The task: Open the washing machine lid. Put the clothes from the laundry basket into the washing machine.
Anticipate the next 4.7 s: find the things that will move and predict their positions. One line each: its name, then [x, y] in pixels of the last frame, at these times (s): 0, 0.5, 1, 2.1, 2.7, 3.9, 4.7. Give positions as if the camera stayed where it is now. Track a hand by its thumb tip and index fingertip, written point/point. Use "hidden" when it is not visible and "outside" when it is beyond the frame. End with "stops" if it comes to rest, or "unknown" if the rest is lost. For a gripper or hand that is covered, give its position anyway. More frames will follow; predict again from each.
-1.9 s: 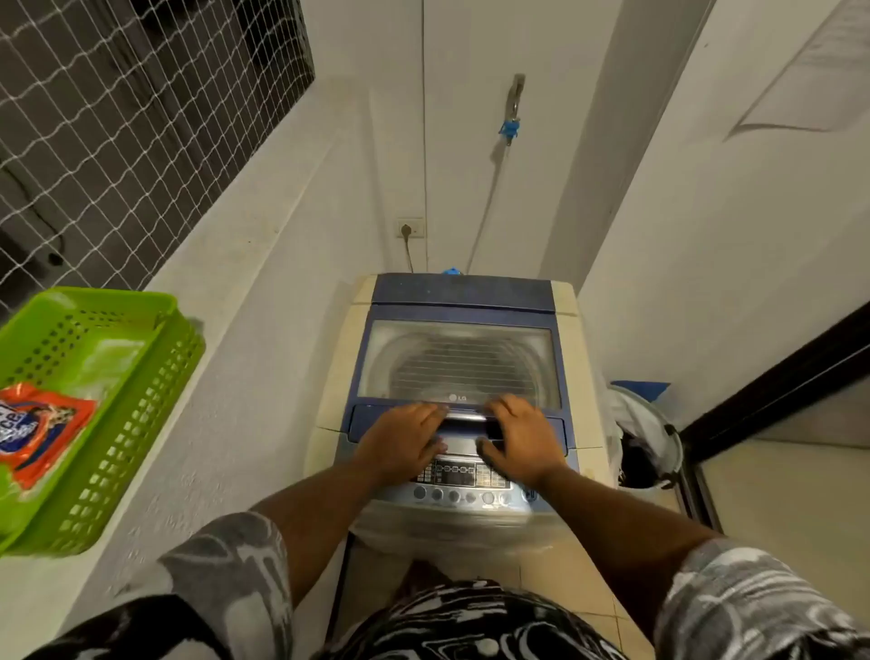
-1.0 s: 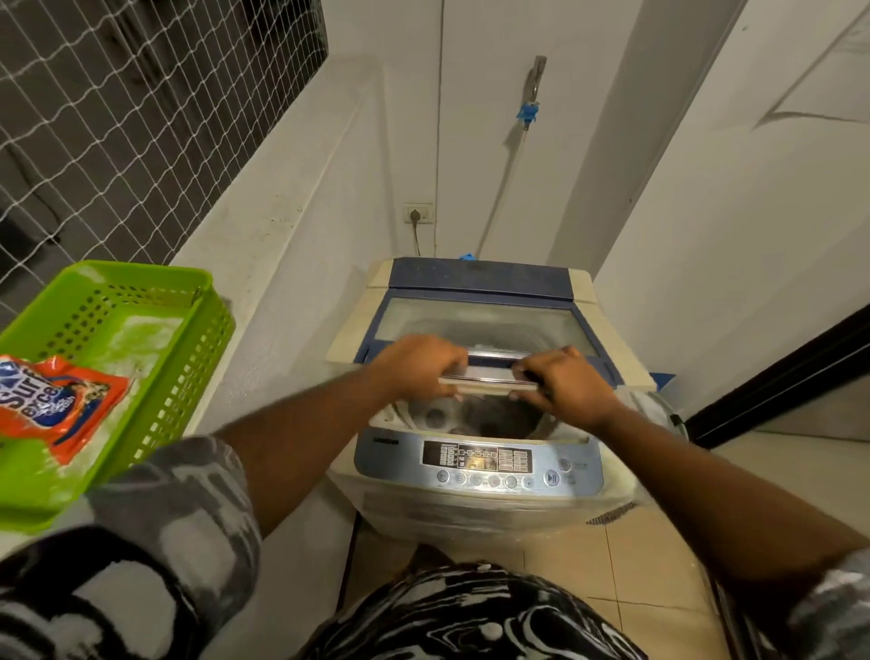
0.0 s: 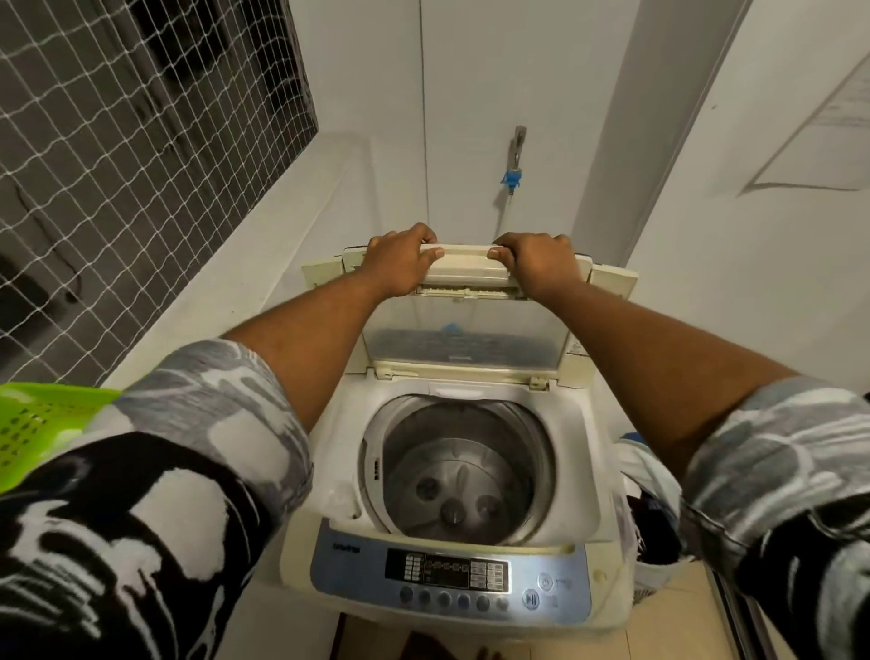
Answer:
black and white patterned garment: hidden hidden hidden hidden [727, 549] [635, 503] [651, 496]
left hand: [437, 246]/[430, 242] [440, 229]/[434, 229] [440, 230]/[435, 229] [518, 431]/[493, 368] [737, 534]/[707, 470] [643, 538]/[632, 521] [660, 527]/[638, 495]
right hand: [495, 243]/[496, 246] [496, 229]/[496, 233] [496, 228]/[493, 227] [599, 425]/[600, 388] [771, 542]/[762, 500] [664, 543]/[654, 524] [651, 513]/[650, 516]

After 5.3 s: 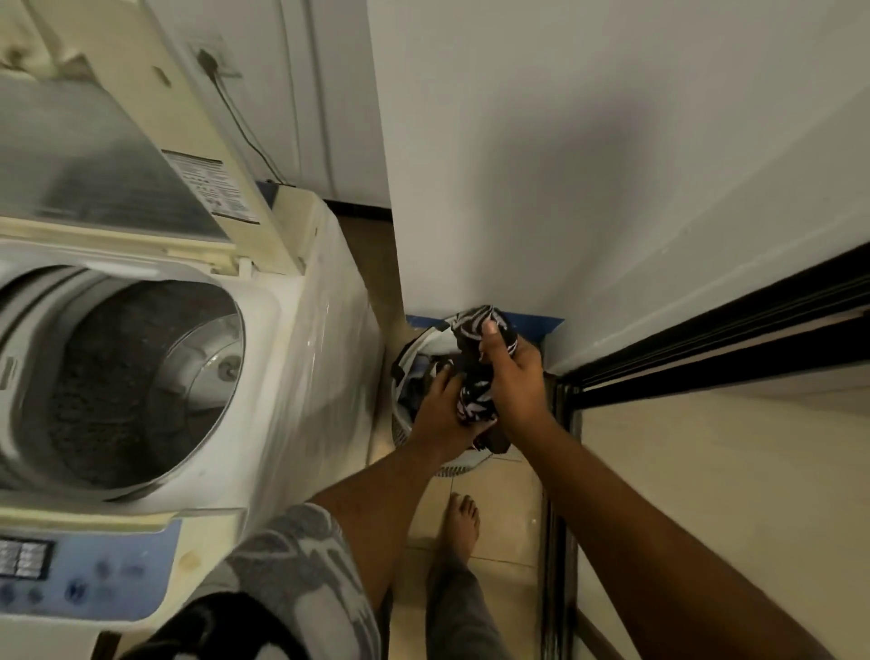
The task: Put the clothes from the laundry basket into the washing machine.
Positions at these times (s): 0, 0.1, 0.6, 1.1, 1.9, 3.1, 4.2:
black and white patterned garment: [480, 365] [488, 360] [487, 387] [487, 384] [295, 46] outside [223, 401]
left hand: [497, 413]/[475, 362] [488, 394]/[471, 359] [475, 325]/[478, 300] [490, 297]/[498, 296] [268, 263]/[275, 260] outside [474, 385]/[466, 390]
right hand: [490, 322]/[472, 325] [507, 299]/[484, 302] [551, 338]/[546, 341] [503, 334]/[511, 312] unknown

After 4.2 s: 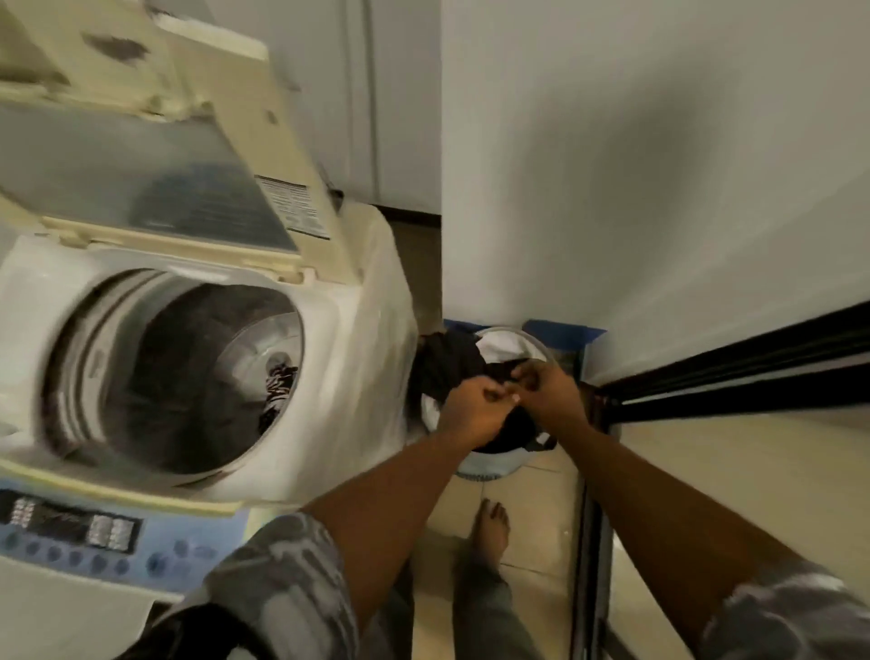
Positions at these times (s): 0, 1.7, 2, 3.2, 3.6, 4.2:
plain black garment: [462, 374] [501, 389] [542, 321] outside [70, 436] hidden
left hand: [520, 396]/[511, 400] [542, 415]/[542, 405] [570, 413]/[459, 288] [49, 429]/[34, 371] [234, 425]/[218, 416] [485, 429]/[480, 420]

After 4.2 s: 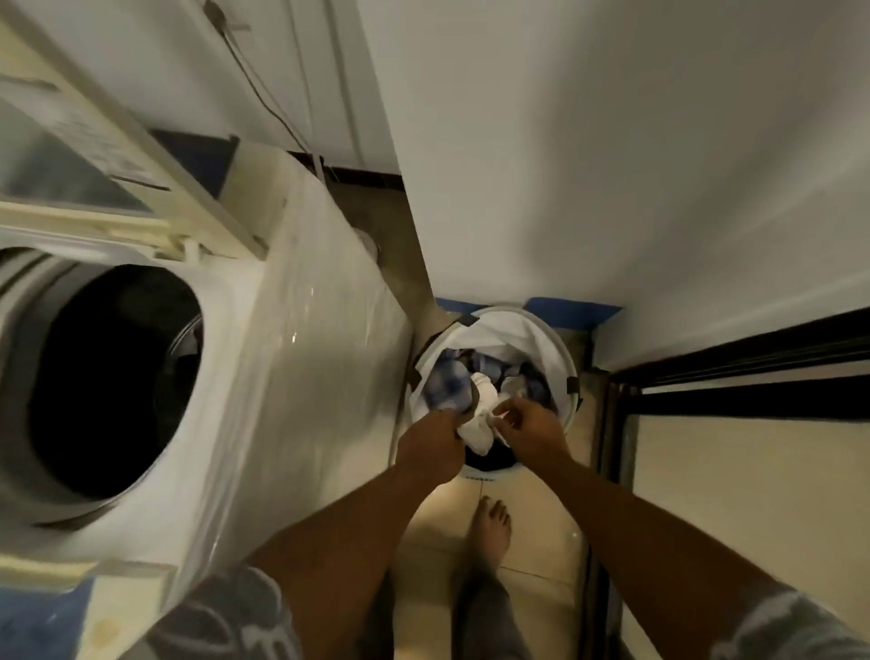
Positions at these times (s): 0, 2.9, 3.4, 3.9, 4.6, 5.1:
blue plaid garment: [451, 381] hidden hidden [119, 324] [187, 361] [187, 361]

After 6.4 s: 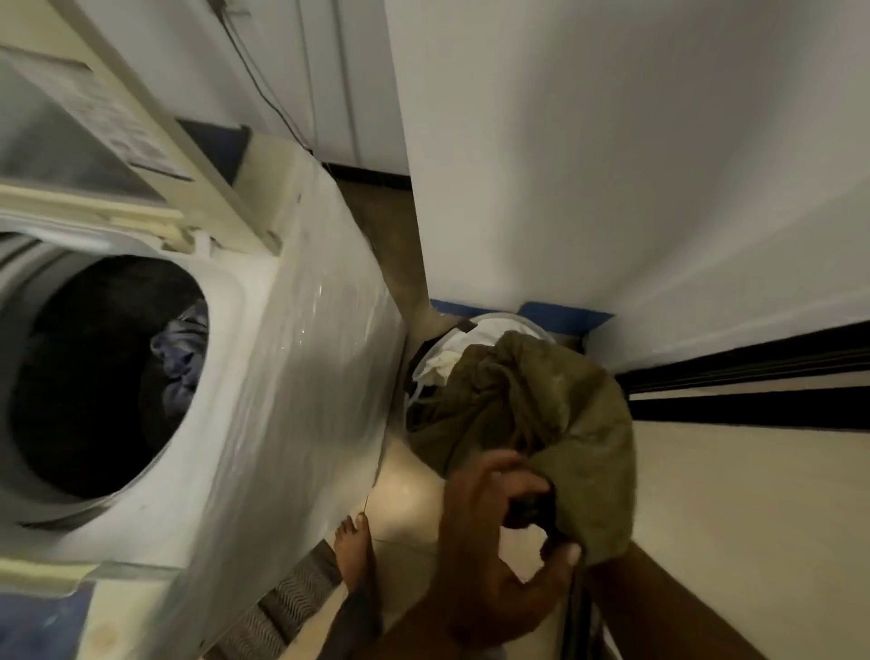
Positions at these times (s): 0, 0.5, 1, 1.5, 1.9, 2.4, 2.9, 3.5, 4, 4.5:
olive green garment: [506, 364] [672, 261] outside [135, 365] [157, 365] stops
white garment: [479, 408] [479, 408] [479, 408] [479, 408] [479, 408] [479, 408] [465, 396] [465, 409] [410, 413] outside

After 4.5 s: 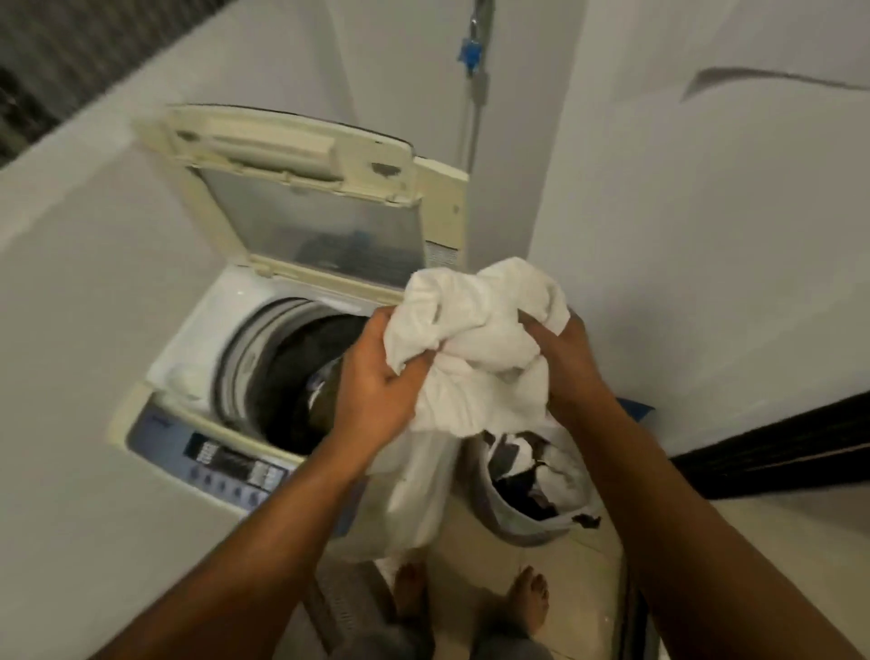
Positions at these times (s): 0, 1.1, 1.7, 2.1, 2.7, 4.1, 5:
white garment: [476, 347] [343, 419] stops
off-white garment: [557, 483] [557, 483] [557, 483] [550, 487] [556, 463] [346, 383] [364, 379]
left hand: [428, 343]/[417, 312] [556, 444]/[545, 412] [560, 486]/[551, 477] [553, 502]/[543, 494] [557, 478]/[560, 448] [279, 370]/[255, 350] [560, 470]/[555, 464]
right hand: [511, 315]/[517, 299] [549, 433]/[556, 430] [555, 476]/[567, 466] [554, 487]/[559, 488] [580, 425]/[568, 427] [343, 345]/[349, 333] [569, 460]/[571, 459]

